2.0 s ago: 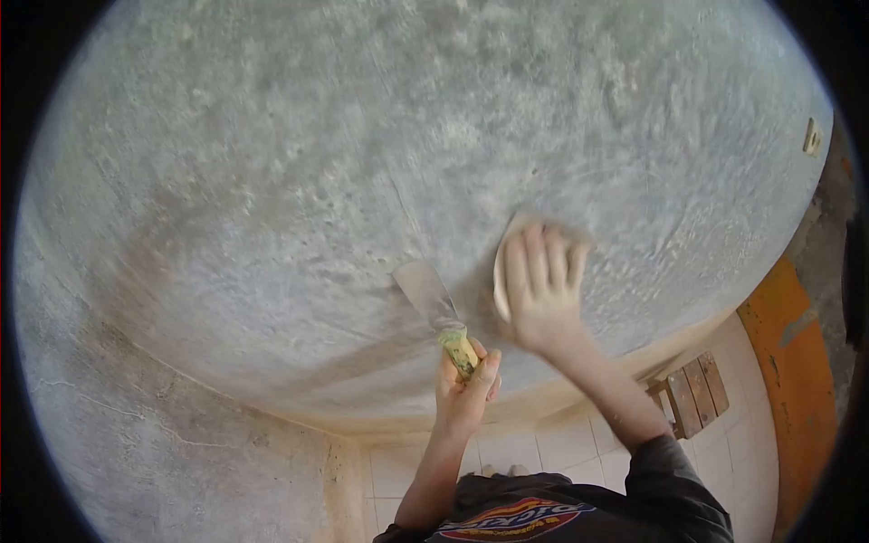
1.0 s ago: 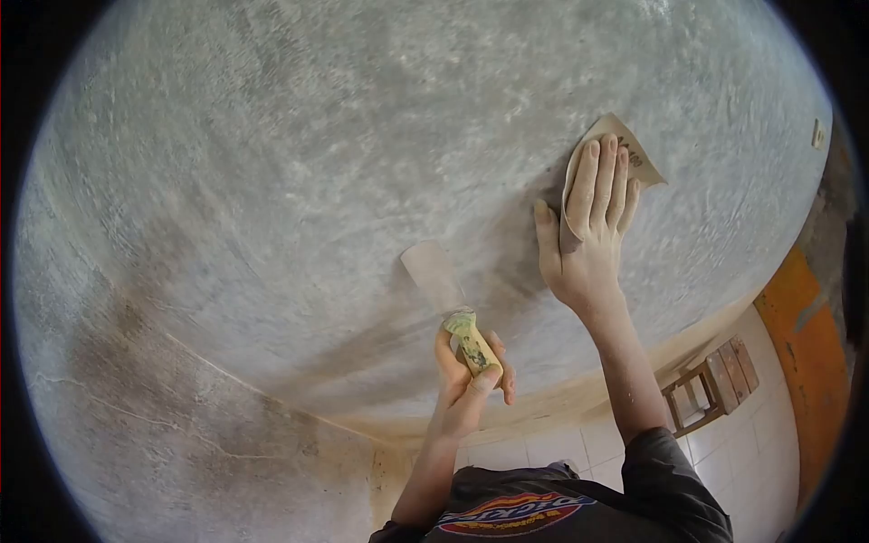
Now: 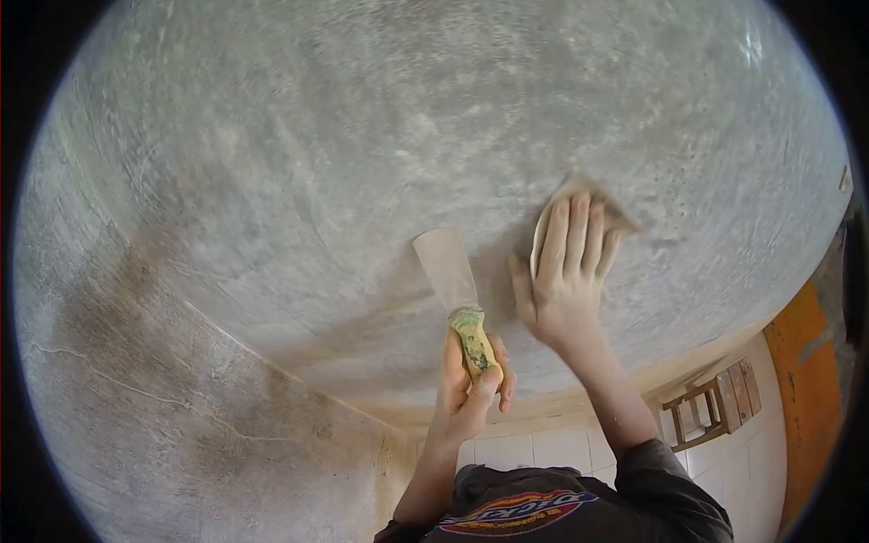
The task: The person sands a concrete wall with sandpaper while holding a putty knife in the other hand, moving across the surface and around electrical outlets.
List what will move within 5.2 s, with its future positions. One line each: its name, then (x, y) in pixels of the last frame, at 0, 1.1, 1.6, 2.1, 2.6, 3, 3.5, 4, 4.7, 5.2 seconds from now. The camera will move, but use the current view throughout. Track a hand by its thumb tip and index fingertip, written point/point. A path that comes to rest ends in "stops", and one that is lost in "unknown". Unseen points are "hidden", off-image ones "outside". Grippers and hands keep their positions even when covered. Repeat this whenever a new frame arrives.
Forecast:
putty knife with yellow-green handle: (460, 303) (246, 320) (239, 338) (237, 339) (242, 336) (243, 338) (268, 340) (305, 339) (357, 331) (450, 326)
folded sheet of sandpaper: (578, 220) (311, 288) (272, 304) (275, 297) (274, 294) (325, 343) (343, 343) (401, 342) (470, 346) (565, 317)
left hand: (498, 368)/(479, 320) (255, 363)/(261, 334) (250, 369)/(253, 338) (246, 370)/(250, 340) (255, 371)/(252, 337) (256, 374)/(259, 350) (282, 374)/(281, 335) (315, 366)/(324, 346) (372, 365)/(373, 354) (466, 360)/(460, 353)
right hand: (517, 262)/(557, 208) (297, 308)/(288, 273) (267, 323)/(253, 291) (262, 321)/(255, 289) (262, 312)/(258, 286) (307, 352)/(312, 328) (322, 350)/(326, 325) (367, 340)/(390, 323) (431, 344)/(471, 331) (519, 322)/(565, 303)

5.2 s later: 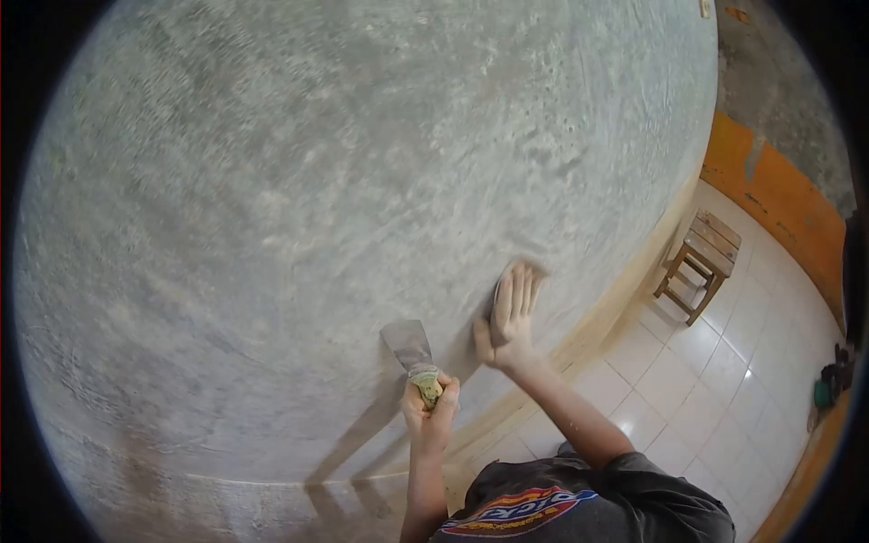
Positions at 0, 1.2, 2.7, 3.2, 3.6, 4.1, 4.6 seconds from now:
putty knife with yellow-green handle: (417, 362) (526, 249) (633, 161) (651, 152) (657, 157) (680, 137) (690, 129)
folded sheet of sandpaper: (516, 289) (579, 246) (667, 110) (682, 106) (675, 155) (693, 123) (698, 117)
left hand: (452, 383)/(442, 380) (571, 290)/(540, 257) (665, 181)/(638, 165) (674, 165)/(664, 164) (675, 169)/(671, 173) (691, 143)/(687, 148) (696, 130)/(695, 138)
right hand: (477, 319)/(508, 277) (550, 270)/(567, 229) (649, 130)/(659, 102) (666, 121)/(676, 98) (661, 167)/(668, 145) (682, 135)/(687, 116) (695, 133)/(692, 111)

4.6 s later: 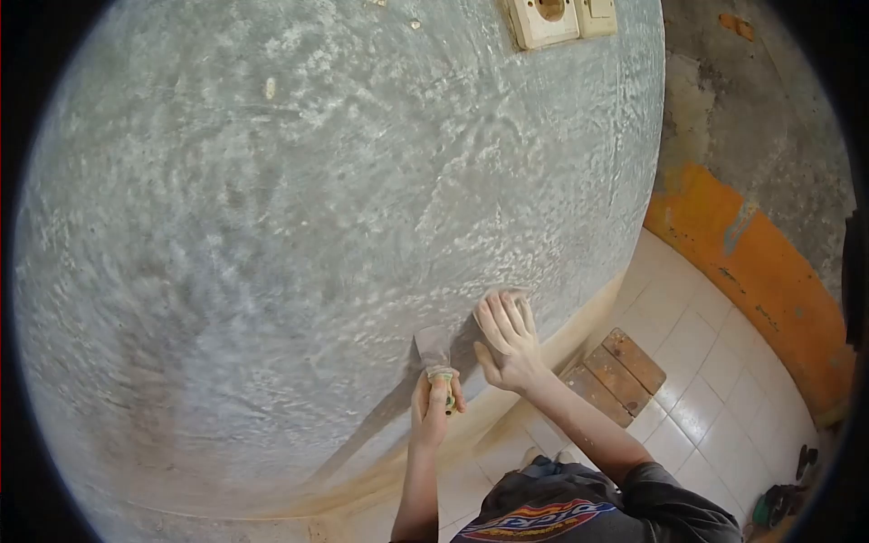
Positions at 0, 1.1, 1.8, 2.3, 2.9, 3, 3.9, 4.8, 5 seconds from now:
putty knife with yellow-green handle: (437, 367) (432, 366) (434, 366) (452, 350) (547, 287) (549, 286) (595, 253) (623, 215) (624, 216)
folded sheet of sandpaper: (504, 312) (489, 306) (484, 298) (518, 257) (603, 238) (610, 213) (645, 187) (644, 192) (645, 181)
left hand: (438, 378)/(454, 375) (430, 375)/(446, 368) (432, 375)/(446, 369) (455, 356)/(470, 353) (550, 290)/(562, 294) (553, 290)/(565, 294) (599, 253)/(605, 263) (631, 218)/(633, 225) (632, 219)/(634, 226)
right hand: (477, 352)/(479, 311) (462, 335)/(473, 288) (464, 340)/(461, 288) (487, 295)/(497, 246) (580, 262)/(589, 223) (588, 235)/(597, 195) (626, 207)/(637, 173) (628, 207)/(635, 177) (629, 201)/(636, 169)

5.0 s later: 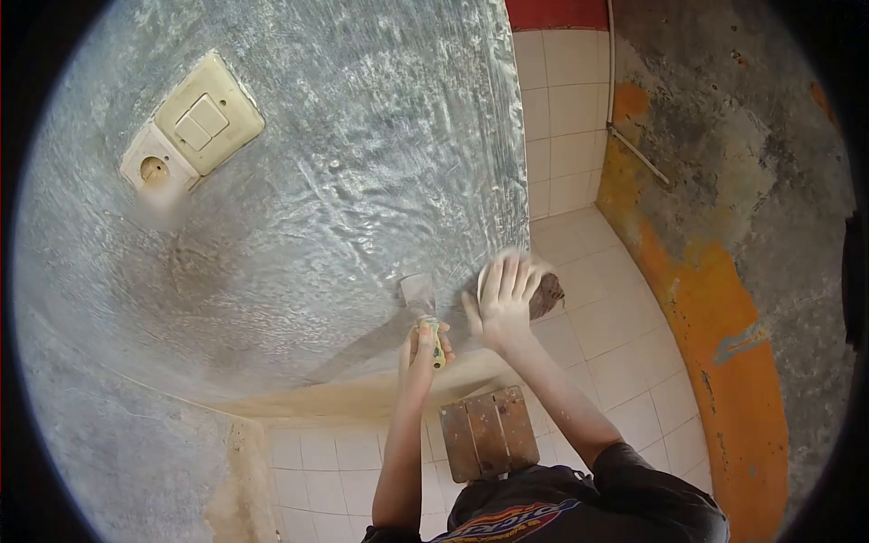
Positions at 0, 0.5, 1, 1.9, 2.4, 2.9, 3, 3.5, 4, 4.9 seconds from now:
putty knife with yellow-green handle: (425, 315) (393, 320) (304, 338) (260, 356) (205, 346) (166, 341) (167, 342) (163, 349) (148, 357) (145, 365)
folded sheet of sandpaper: (509, 278) (502, 280) (418, 287) (293, 314) (231, 309) (183, 313) (220, 340) (193, 340) (149, 339) (135, 340)
left hand: (424, 325)/(446, 329) (392, 329)/(415, 333) (304, 352)/(320, 348) (258, 372)/(275, 366) (201, 362)/(221, 354) (162, 364)/(175, 347) (163, 364)/(176, 347) (158, 365)/(173, 356) (145, 369)/(155, 363) (143, 377)/(152, 375)
right hand: (467, 295)/(495, 260) (457, 293)/(489, 260) (380, 296)/(404, 264) (279, 326)/(277, 297) (226, 324)/(217, 296) (184, 322)/(173, 302) (214, 347)/(211, 328) (194, 346)/(184, 328) (153, 348)/(142, 333) (141, 346)/(131, 335)

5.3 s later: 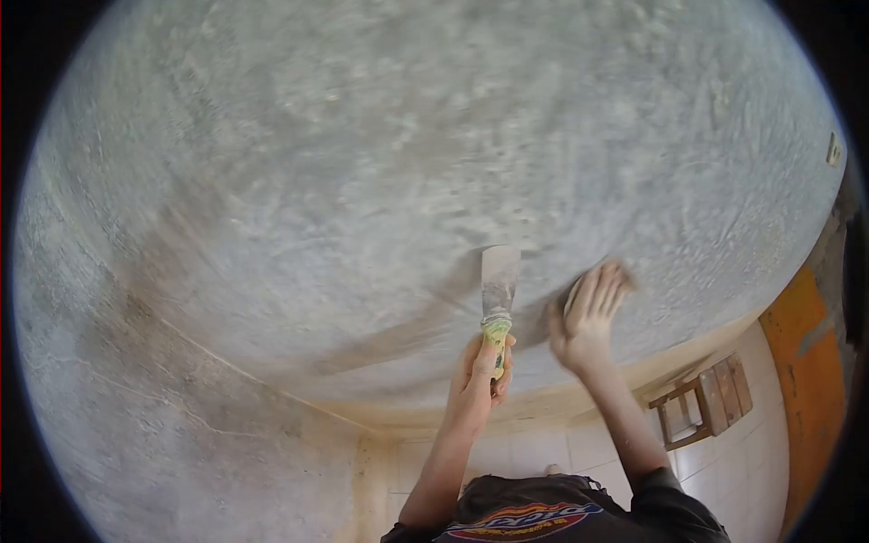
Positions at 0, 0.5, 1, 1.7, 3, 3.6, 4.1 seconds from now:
putty knife with yellow-green handle: (497, 312) (395, 321) (324, 337) (204, 341) (263, 359) (319, 364) (344, 344)
folded sheet of sandpaper: (599, 289) (489, 314) (399, 332) (205, 275) (331, 349) (468, 347) (471, 350)
left hand: (487, 340)/(509, 342) (380, 346)/(406, 351) (312, 361)/(339, 355) (199, 357)/(214, 346) (253, 368)/(275, 369) (319, 379)/(324, 374) (338, 359)/(356, 363)
right hand: (555, 303)/(589, 266) (441, 327)/(481, 295) (373, 345)/(383, 311) (210, 296)/(195, 270) (307, 349)/(323, 333) (430, 337)/(479, 334) (441, 343)/(484, 337)

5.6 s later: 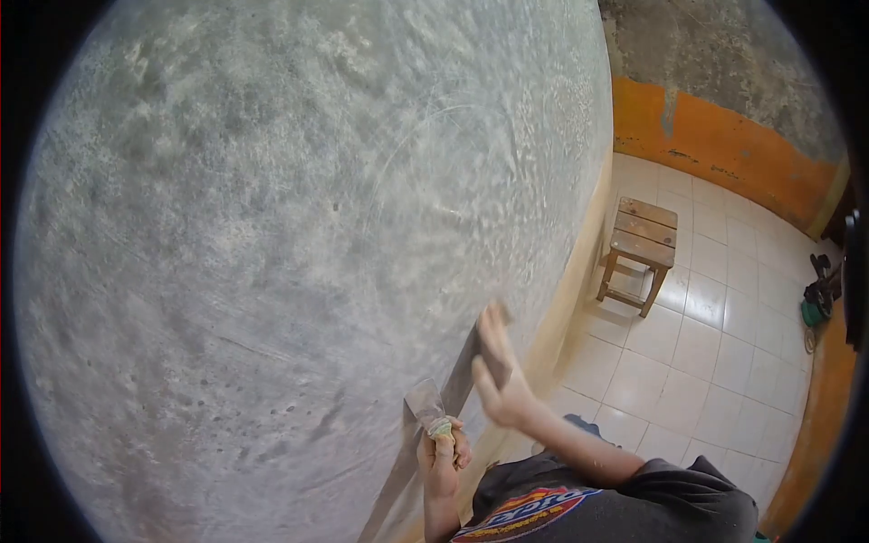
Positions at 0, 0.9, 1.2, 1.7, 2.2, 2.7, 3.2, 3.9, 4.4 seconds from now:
putty knife with yellow-green handle: (434, 419) (488, 354) (503, 337) (523, 283) (521, 278) (521, 280) (522, 283) (532, 255) (572, 186)
folded sheet of sandpaper: (494, 335) (512, 308) (530, 213) (553, 177) (552, 232) (553, 208) (546, 265) (571, 171) (587, 133)
left hand: (438, 435)/(456, 424) (497, 367)/(509, 359) (511, 347)/(524, 339) (528, 290)/(539, 290) (528, 283)/(537, 286) (529, 287)/(536, 290) (530, 290)/(538, 293) (544, 263)/(550, 267) (580, 188)/(584, 194)
right hand: (478, 365)/(487, 316) (497, 340)/(496, 292) (510, 249)/(515, 198) (532, 208)/(547, 167) (540, 262)/(544, 222) (542, 244)/(546, 204) (530, 287)/(537, 248) (550, 193)/(568, 161) (570, 152)/(583, 124)

